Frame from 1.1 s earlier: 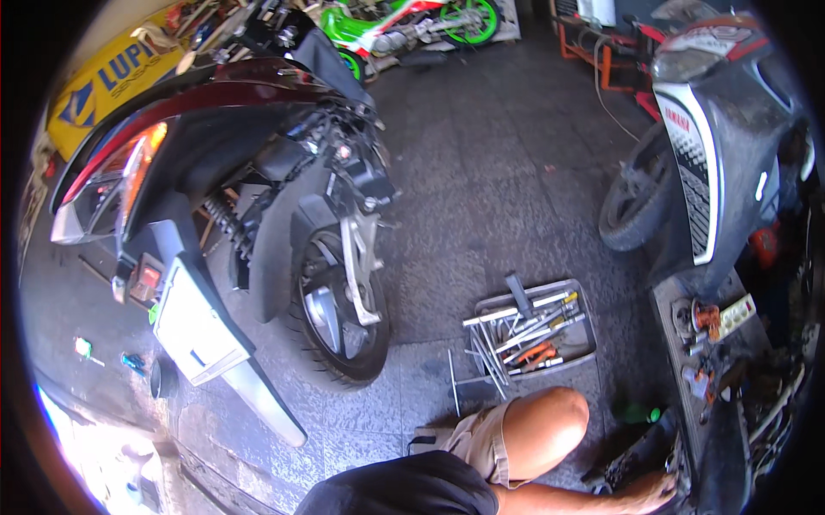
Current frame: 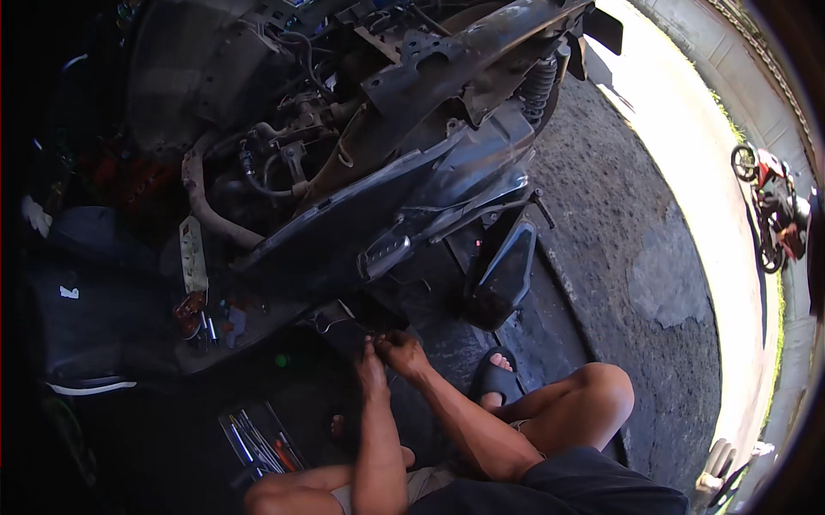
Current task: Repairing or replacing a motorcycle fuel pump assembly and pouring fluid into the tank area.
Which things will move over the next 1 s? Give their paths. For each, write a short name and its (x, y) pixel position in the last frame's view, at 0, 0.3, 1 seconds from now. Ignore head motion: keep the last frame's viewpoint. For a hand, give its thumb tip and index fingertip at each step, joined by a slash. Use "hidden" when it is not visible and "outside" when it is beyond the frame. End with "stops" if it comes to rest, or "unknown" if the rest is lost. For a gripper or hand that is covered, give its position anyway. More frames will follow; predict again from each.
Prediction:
small metal screw: (376, 339) (391, 330) (457, 295)
left hand: (366, 337)/(379, 335) (382, 331)/(388, 333) (288, 334)/(308, 344)
right hand: (382, 341)/(382, 342) (394, 330)/(391, 335) (455, 294)/(456, 299)

